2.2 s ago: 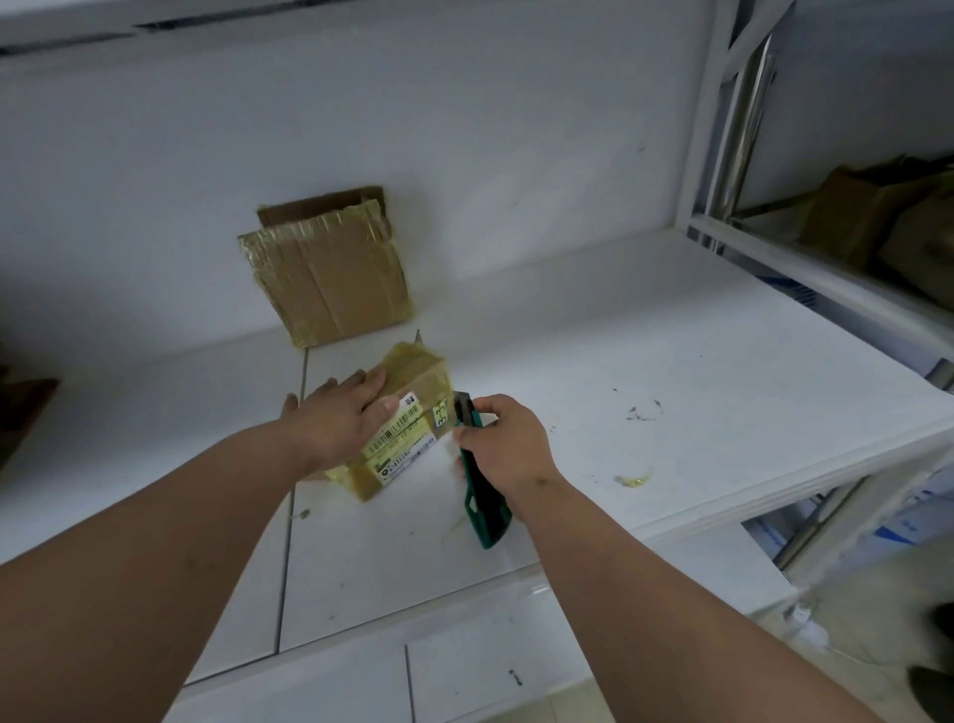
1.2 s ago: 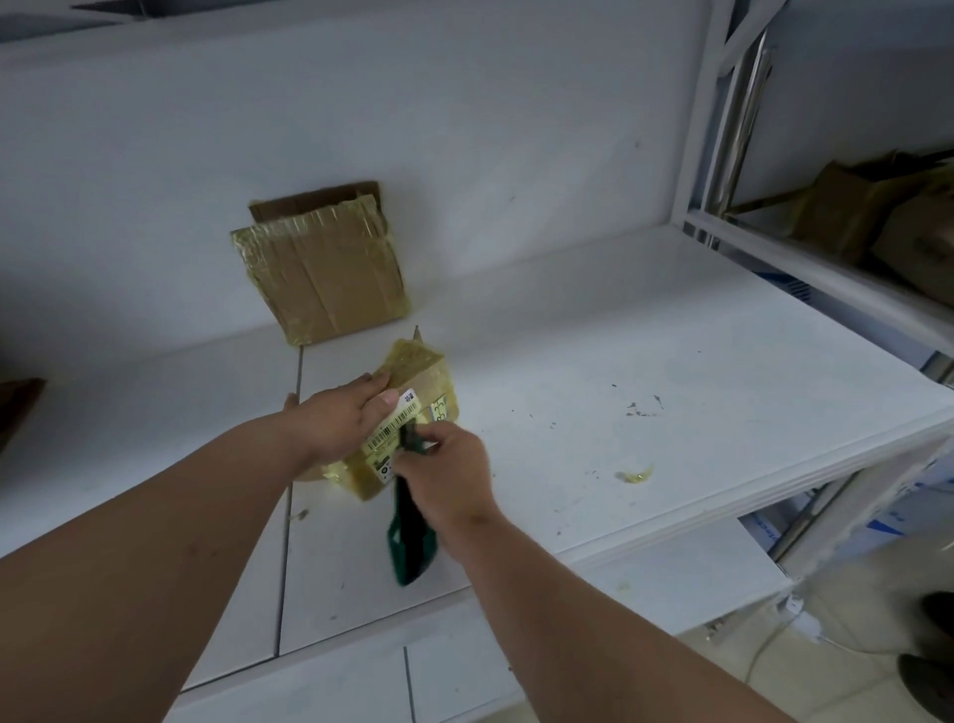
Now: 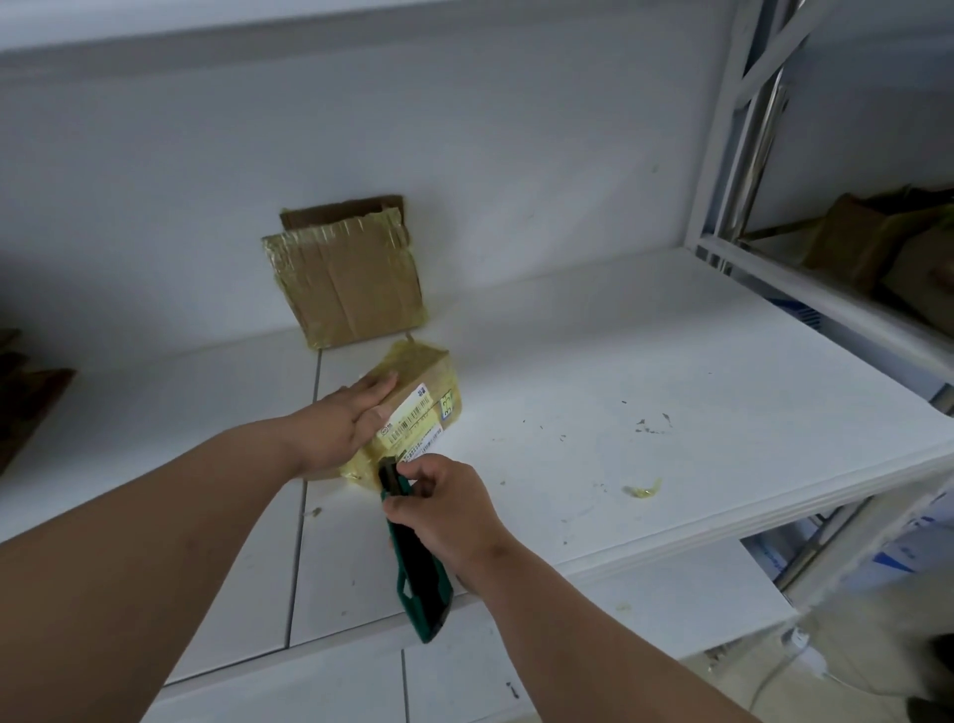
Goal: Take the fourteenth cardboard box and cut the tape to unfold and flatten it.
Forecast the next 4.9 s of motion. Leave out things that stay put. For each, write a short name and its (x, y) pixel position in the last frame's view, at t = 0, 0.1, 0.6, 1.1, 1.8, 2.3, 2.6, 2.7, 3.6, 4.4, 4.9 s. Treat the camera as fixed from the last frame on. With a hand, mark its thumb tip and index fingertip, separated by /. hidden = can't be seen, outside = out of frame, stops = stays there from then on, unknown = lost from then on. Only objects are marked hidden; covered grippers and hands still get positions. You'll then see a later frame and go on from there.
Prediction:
small cardboard box with barcode label: (400, 414) (400, 411) (372, 421) (392, 416) (415, 401) (418, 391) (419, 389) (422, 390) (410, 399) (397, 407) (354, 409)
green utility knife: (414, 553) (417, 565) (470, 527) (463, 446) (480, 421) (484, 404) (484, 412) (487, 413) (480, 411) (535, 477) (551, 476)
left hand: (388, 409)/(390, 370) (390, 404)/(389, 369) (379, 440)/(376, 378) (417, 402)/(418, 358) (448, 416)/(441, 350) (452, 363)/(451, 326) (454, 360)/(451, 325) (455, 363)/(452, 328) (441, 366)/(439, 330) (426, 386)/(436, 352) (330, 408)/(364, 395)
right hand: (390, 503)/(394, 473) (363, 537)/(362, 496) (447, 471)/(438, 438) (465, 456)/(444, 420) (495, 433)/(476, 409) (499, 414)/(479, 392) (500, 421)/(479, 398) (503, 426)/(484, 406) (491, 420)/(474, 404) (530, 439)/(514, 425) (529, 445)/(509, 411)

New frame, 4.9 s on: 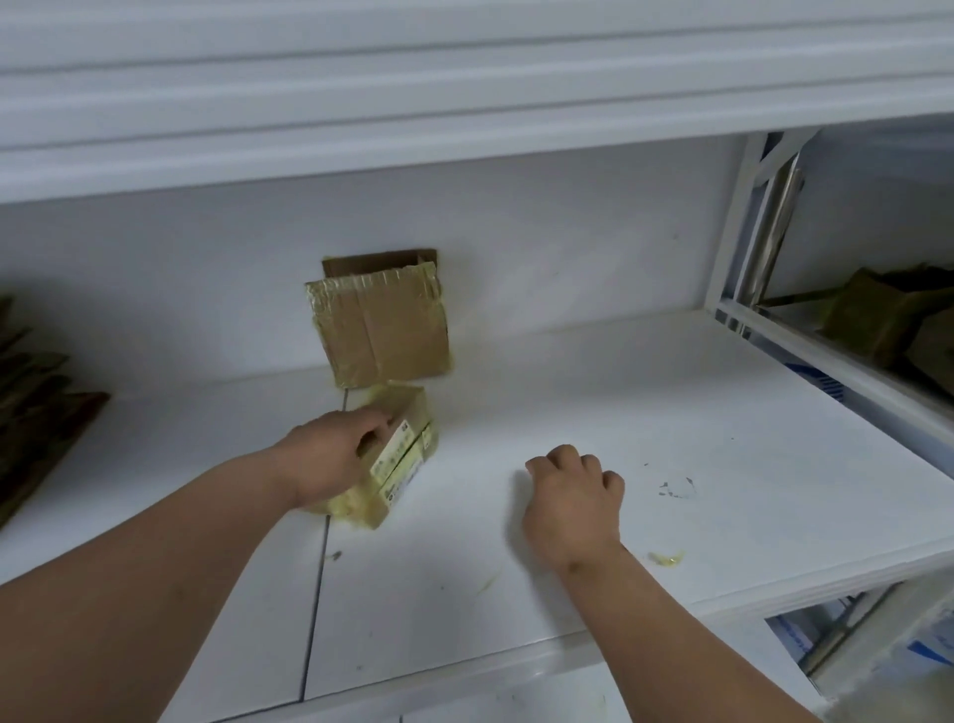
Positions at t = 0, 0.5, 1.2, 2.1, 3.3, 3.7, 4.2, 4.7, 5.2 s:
small cardboard box with barcode label: (383, 455) (390, 477) (386, 473) (390, 491) (394, 468) (375, 481) (350, 520) (355, 546) (367, 545)
left hand: (361, 452)/(394, 441) (357, 454)/(380, 436) (364, 451)/(380, 416) (369, 496)/(377, 428) (327, 444)/(323, 375) (278, 471)/(305, 450) (275, 507)/(263, 513) (272, 560)/(287, 514) (366, 549)/(341, 494)
right hand: (552, 501)/(532, 465) (441, 473)/(451, 434) (435, 450)/(443, 453) (446, 496)/(447, 469) (471, 464)/(452, 470) (449, 482)/(424, 453) (426, 551)/(400, 522) (437, 524)/(418, 484) (390, 529)/(395, 465)

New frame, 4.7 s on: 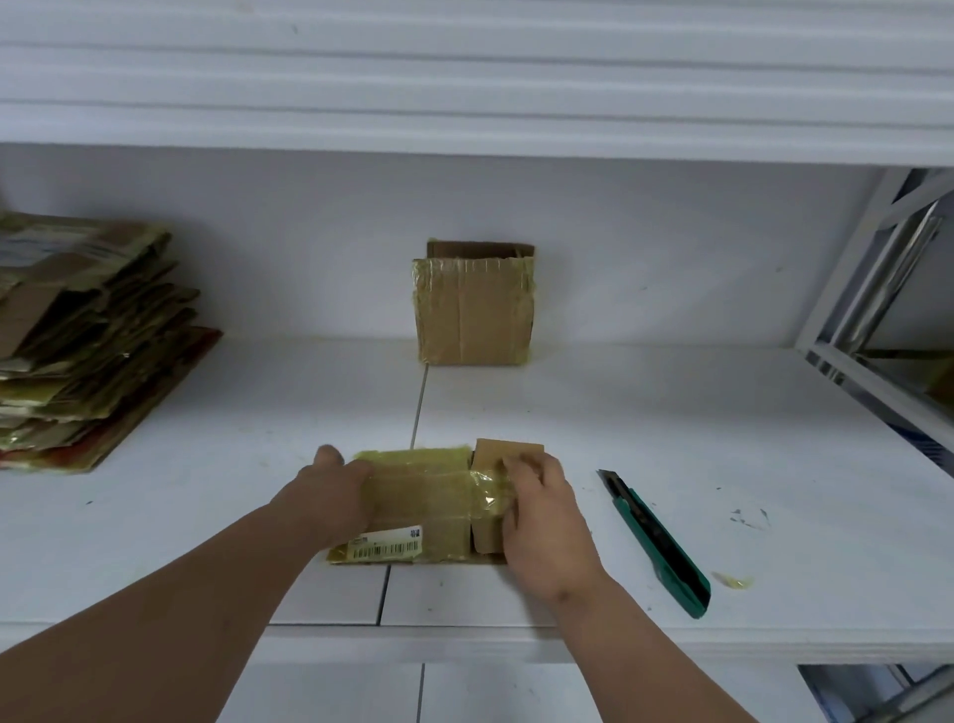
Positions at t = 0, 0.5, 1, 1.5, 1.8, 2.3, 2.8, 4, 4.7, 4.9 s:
small cardboard box with barcode label: (434, 504) (444, 509) (445, 512) (448, 516) (445, 519) (428, 512) (376, 525) (50, 292) (46, 294) (53, 311)
left hand: (359, 501)/(374, 464) (442, 510)/(421, 457) (455, 506)/(446, 461) (424, 506)/(422, 451) (434, 498)/(395, 451) (360, 486)/(365, 441) (278, 467)/(310, 393) outside outside outside
right hand: (514, 500)/(499, 460) (472, 494)/(479, 439) (453, 507)/(460, 462) (461, 505)/(487, 455) (457, 509)/(489, 459) (477, 507)/(485, 459) (403, 486)/(405, 477) outside/(16, 280) outside/(10, 283) outside/(18, 300)

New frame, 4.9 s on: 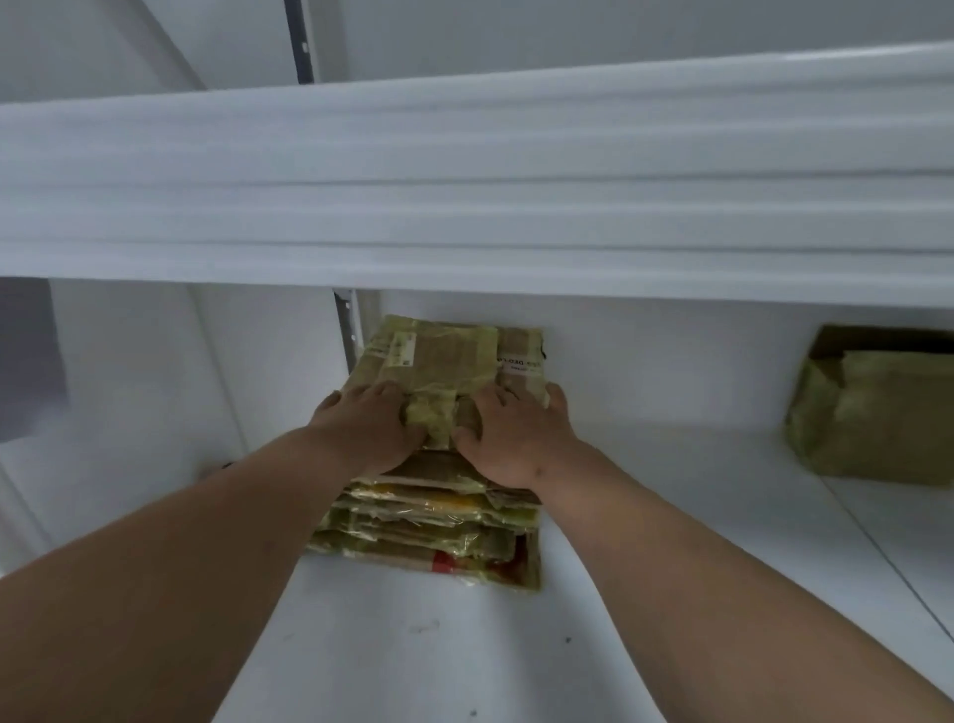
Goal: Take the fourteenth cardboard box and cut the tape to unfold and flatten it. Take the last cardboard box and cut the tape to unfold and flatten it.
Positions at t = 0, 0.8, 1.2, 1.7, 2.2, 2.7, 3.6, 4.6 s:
small cardboard box with barcode label: (434, 388) (418, 351) (418, 351) (418, 351) (418, 351) (418, 351) (418, 351) hidden
larger taped cardboard box: (876, 407) (876, 407) (876, 407) (876, 407) (888, 426) (919, 443) outside outside
left hand: (424, 420)/(403, 401) (511, 378)/(520, 345) (811, 439)/(777, 394) (924, 454)/(907, 393) (926, 416)/(902, 382) outside outside outside
right hand: (454, 420)/(471, 386) (590, 407)/(572, 395) (867, 501)/(841, 463) outside outside outside outside outside

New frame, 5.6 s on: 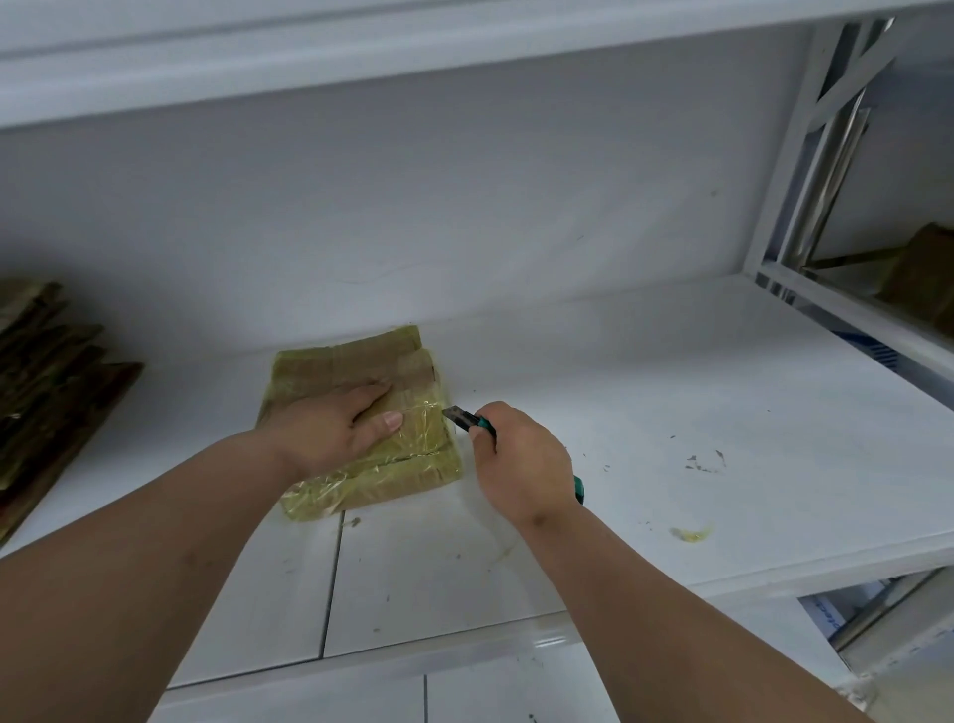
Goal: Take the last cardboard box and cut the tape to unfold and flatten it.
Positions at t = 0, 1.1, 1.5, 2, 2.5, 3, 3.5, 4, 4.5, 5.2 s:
larger taped cardboard box: (362, 423) (359, 418) (355, 417) (357, 406) (360, 407) (355, 402) (355, 402) (360, 403) (355, 401) (377, 398)
green utility knife: (504, 444) (512, 479) (515, 479) (505, 433) (525, 462) (501, 408) (504, 415) (510, 436) (527, 466) (496, 479)
left hand: (402, 412)/(392, 376) (397, 403)/(394, 385) (397, 399)/(394, 386) (391, 358)/(402, 352) (395, 360)/(399, 366) (387, 344)/(388, 352) (384, 343)/(386, 351) (397, 350)/(394, 368) (400, 340)/(397, 366) (405, 399)/(399, 370)
right hand: (482, 421)/(480, 427) (486, 477)/(488, 486) (481, 447)/(479, 453) (472, 405)/(468, 407) (493, 458)/(494, 467) (476, 383)/(475, 389) (473, 394)/(471, 404) (484, 412)/(483, 430) (496, 441)/(498, 459) (492, 439)/(497, 435)

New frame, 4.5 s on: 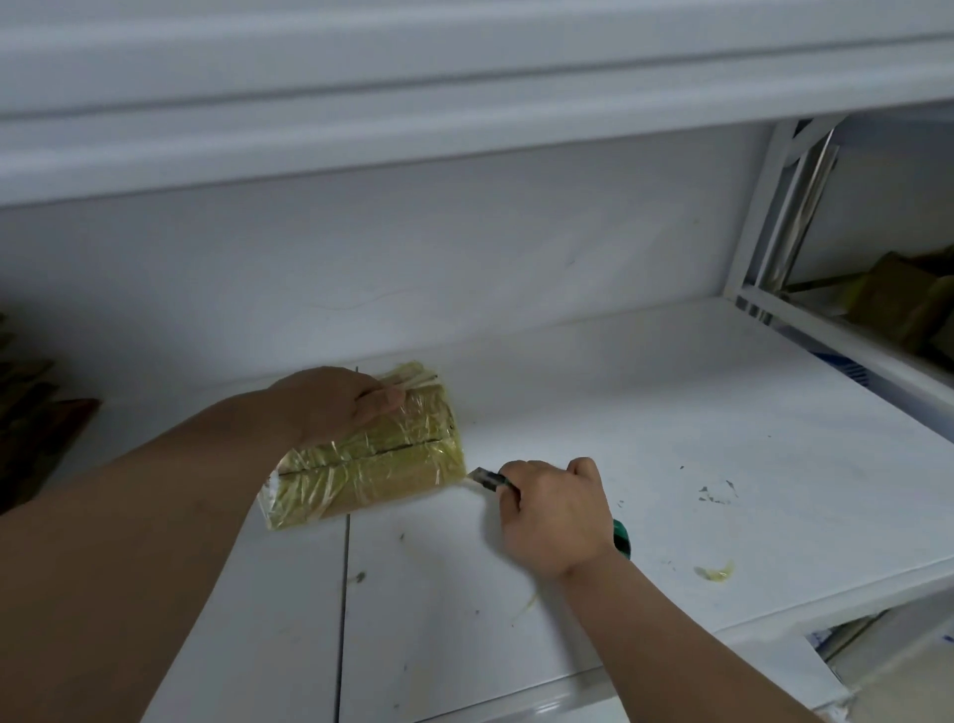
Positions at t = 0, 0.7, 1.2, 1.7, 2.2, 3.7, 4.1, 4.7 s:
larger taped cardboard box: (364, 447) (383, 440) (376, 439) (375, 441) (375, 440) (368, 448) (370, 450) (373, 456)
green utility knife: (547, 508) (511, 521) (483, 507) (466, 508) (425, 557) (453, 605) (438, 639) (519, 589)
left hand: (414, 381)/(400, 403) (414, 441)/(401, 406) (402, 440)/(389, 402) (404, 438)/(392, 403) (405, 439)/(388, 399) (391, 506)/(398, 438) (370, 499)/(390, 445) (425, 494)/(425, 430)
right hand: (512, 482)/(511, 500) (504, 478)/(508, 473) (486, 473)/(480, 469) (469, 482)/(461, 481) (425, 516)/(411, 514) (419, 551)/(412, 541) (418, 582)/(400, 571) (518, 537)/(510, 496)

